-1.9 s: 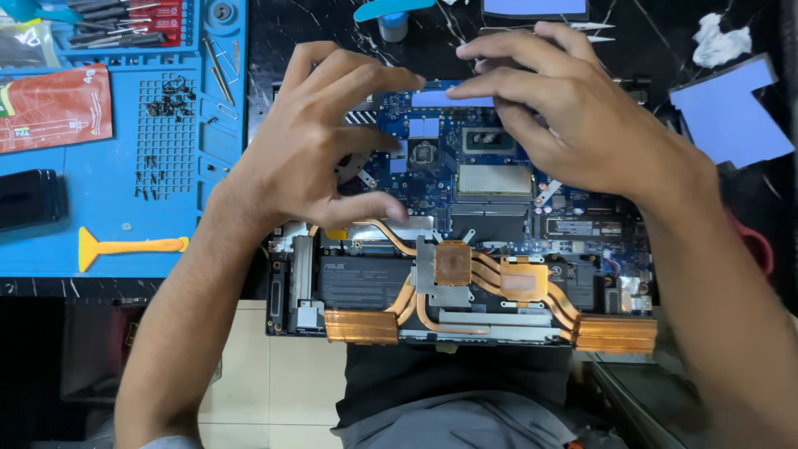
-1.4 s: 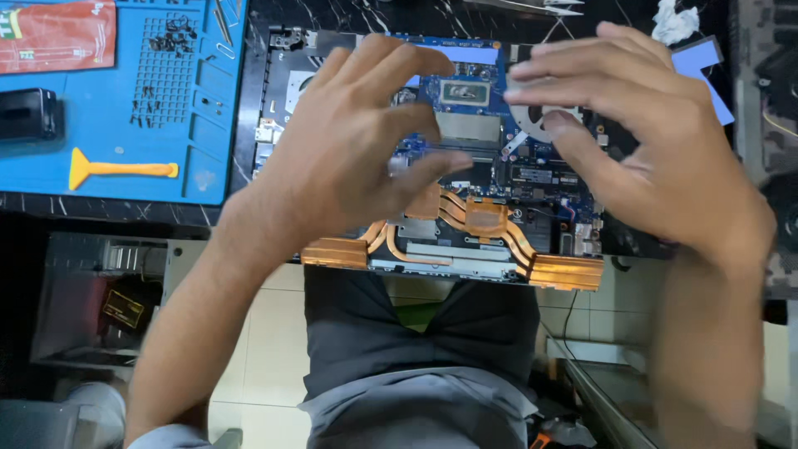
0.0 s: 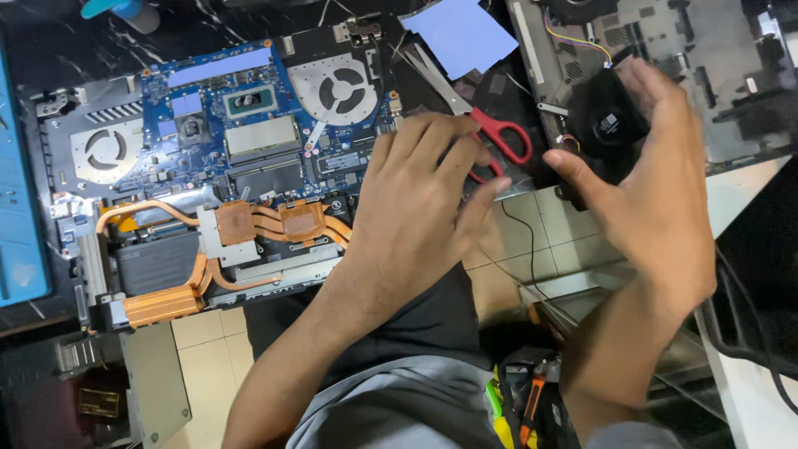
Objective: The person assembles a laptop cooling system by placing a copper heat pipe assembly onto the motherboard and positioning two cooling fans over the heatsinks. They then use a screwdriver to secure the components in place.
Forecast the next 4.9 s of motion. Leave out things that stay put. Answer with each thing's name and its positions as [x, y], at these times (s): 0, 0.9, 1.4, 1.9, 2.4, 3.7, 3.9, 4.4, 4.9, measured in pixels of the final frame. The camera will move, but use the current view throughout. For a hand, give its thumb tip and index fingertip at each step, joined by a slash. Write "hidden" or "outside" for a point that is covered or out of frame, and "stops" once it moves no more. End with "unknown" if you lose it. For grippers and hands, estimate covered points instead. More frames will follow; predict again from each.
left hand: [506, 182]/[474, 164] [583, 183]/[564, 146] [578, 188]/[574, 80] [597, 198]/[598, 94] [597, 186]/[613, 103] [75, 293]/[22, 250] [175, 317]/[63, 255] [214, 306]/[47, 250] [196, 312]/[15, 259]
right hand: [546, 156]/[637, 60] [569, 150]/[678, 78] [589, 130]/[662, 94] [575, 139]/[674, 90] [589, 150]/[647, 91] [286, 220]/[277, 189] [344, 268]/[317, 192] [315, 288]/[290, 207] [311, 285]/[294, 209]

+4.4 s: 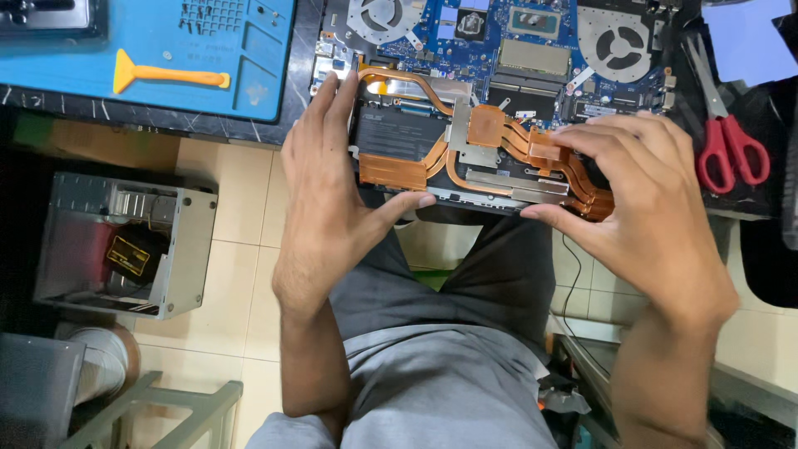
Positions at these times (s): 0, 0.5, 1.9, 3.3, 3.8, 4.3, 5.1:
copper heat pipe assembly: [501, 132] [500, 133] [535, 55] [539, 79] [506, 17] [507, 15] [505, 36]
left hand: [438, 197]/[353, 78] [436, 193]/[340, 72] [449, 70]/outside [424, 110]/outside [398, 52]/outside [402, 26]/outside [400, 56]/outside
right hand: [527, 219]/[558, 134] [525, 215]/[556, 139] [647, 54]/[599, 63] [608, 27]/[584, 57] [603, 61]/outside [639, 10]/outside [630, 21]/outside

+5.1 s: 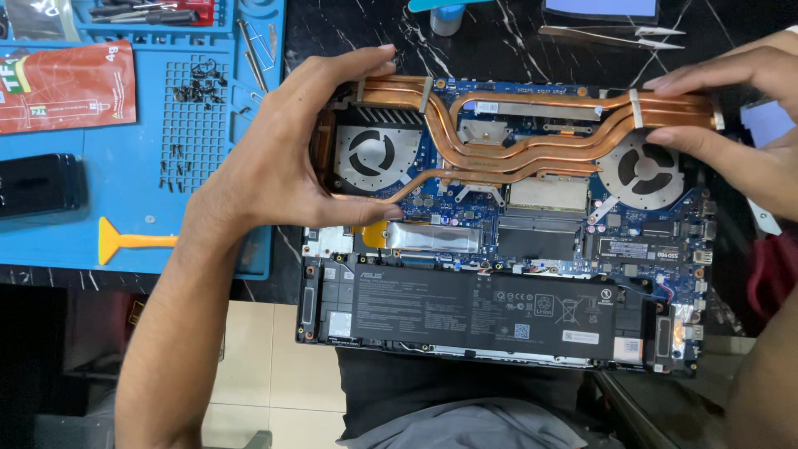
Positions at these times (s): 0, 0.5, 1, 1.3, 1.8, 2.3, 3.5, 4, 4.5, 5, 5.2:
copper heat pipe assembly: [511, 155] [506, 192] [506, 150] [505, 155] [503, 133] [506, 142] outside outside outside outside outside
left hand: [396, 217]/[385, 52] [389, 241]/[394, 82] [395, 210]/[381, 56] [394, 213]/[385, 65] [385, 186]/[360, 31] [411, 204]/[365, 78] outside outside outside outside outside
right hand: [655, 129]/[671, 82] [656, 188]/[659, 129] [646, 129]/[662, 71] [643, 134]/[656, 81] [665, 82]/[672, 37] [673, 83]/[681, 41] [504, 386]/[578, 316] [374, 430]/[343, 373] outside/[307, 370] [320, 434]/[315, 365] [316, 437]/[319, 367]

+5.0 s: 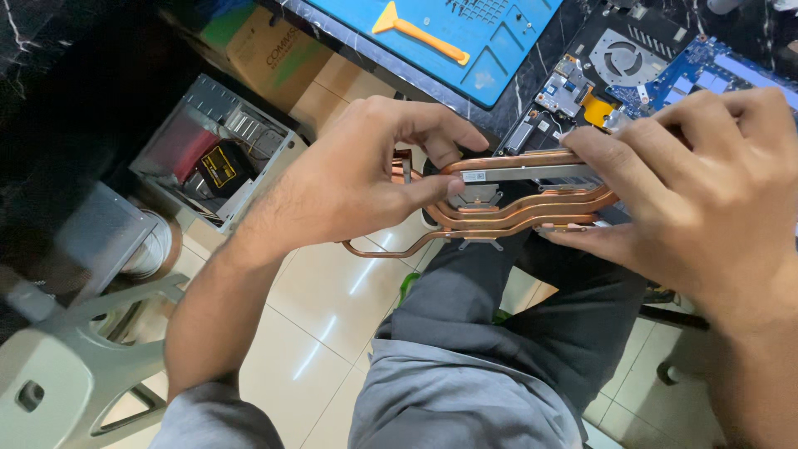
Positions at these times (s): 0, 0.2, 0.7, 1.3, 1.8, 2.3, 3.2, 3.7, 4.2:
copper heat pipe assembly: [509, 215] [509, 215] [514, 215] [498, 220] [477, 228] [474, 223] [475, 229] [486, 224] [501, 209]
left hand: [463, 183]/[484, 155] [450, 178]/[482, 147] [448, 185]/[477, 145] [448, 142]/[444, 120] [350, 101]/[371, 74] [412, 160]/[441, 174] [451, 201]/[452, 173] [437, 173]/[427, 136] [372, 124]/[401, 92]
right hand: [520, 208]/[577, 138] [523, 204]/[578, 142] [530, 194]/[582, 139] [514, 215]/[557, 151] [496, 217]/[538, 156] [496, 204]/[538, 148] [497, 219]/[532, 157] [508, 205]/[548, 154] [521, 210]/[573, 139]

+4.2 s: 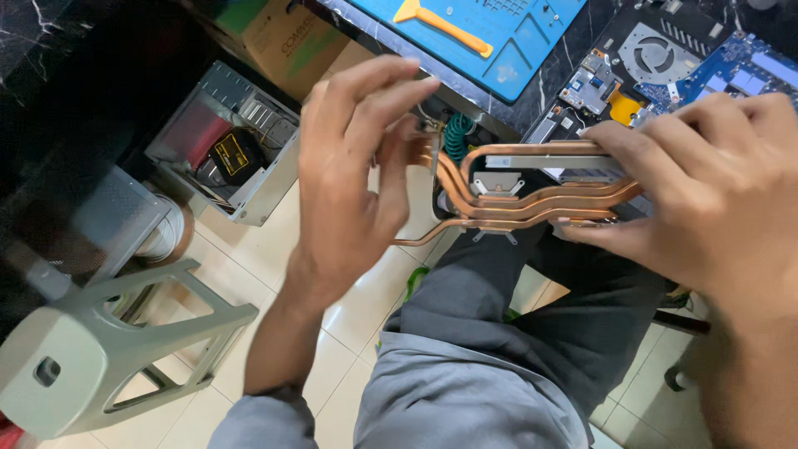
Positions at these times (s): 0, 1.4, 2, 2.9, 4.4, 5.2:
copper heat pipe assembly: [521, 207] [565, 174] [602, 169] [750, 208] outside outside
left hand: [397, 115]/[429, 83] [470, 174]/[471, 176] [369, 134]/[360, 138] [695, 243]/[739, 8] [728, 107]/outside [780, 120]/outside
right hand: [542, 209]/[601, 137] [588, 187]/[678, 111] [653, 179]/[736, 156] [790, 256]/outside outside outside

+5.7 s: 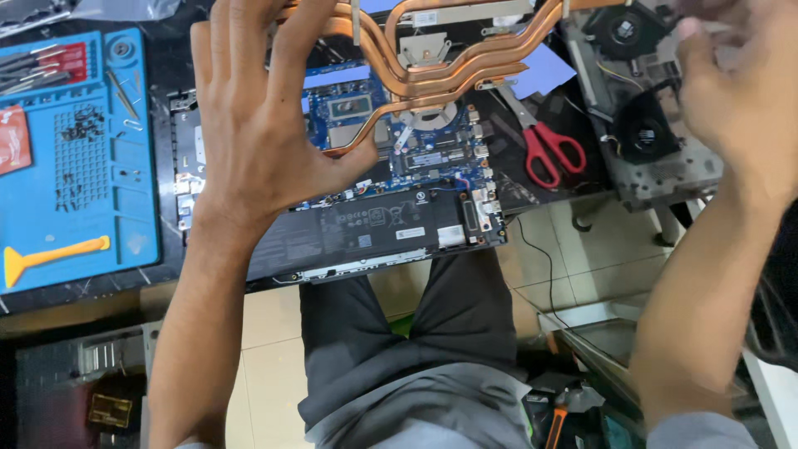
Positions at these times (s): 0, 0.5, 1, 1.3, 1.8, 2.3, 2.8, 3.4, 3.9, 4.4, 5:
copper heat pipe assembly: [446, 77] [503, 81] [487, 70] [495, 70] [577, 4] [615, 24] [607, 32] [553, 26] [597, 35] stops
black cooling fan: [626, 31] [626, 31] [626, 31] [627, 30] outside outside [745, 12] [661, 30] [477, 96] [379, 146] [319, 167]
left hand: [384, 103]/[330, 3] [411, 112]/outside [406, 104]/outside [419, 100]/outside [489, 45]/outside [543, 53]/outside [528, 60]/outside [528, 71]/outside [430, 19]/outside [385, 192]/[353, 79] [326, 184]/[293, 113]
right hand: [690, 21]/outside [650, 37]/outside [610, 55]/outside [607, 58]/outside [776, 6]/outside outside [705, 35]/outside [691, 40]/[637, 14] [503, 142]/[498, 30] [408, 189]/[411, 42] [368, 205]/[351, 62]

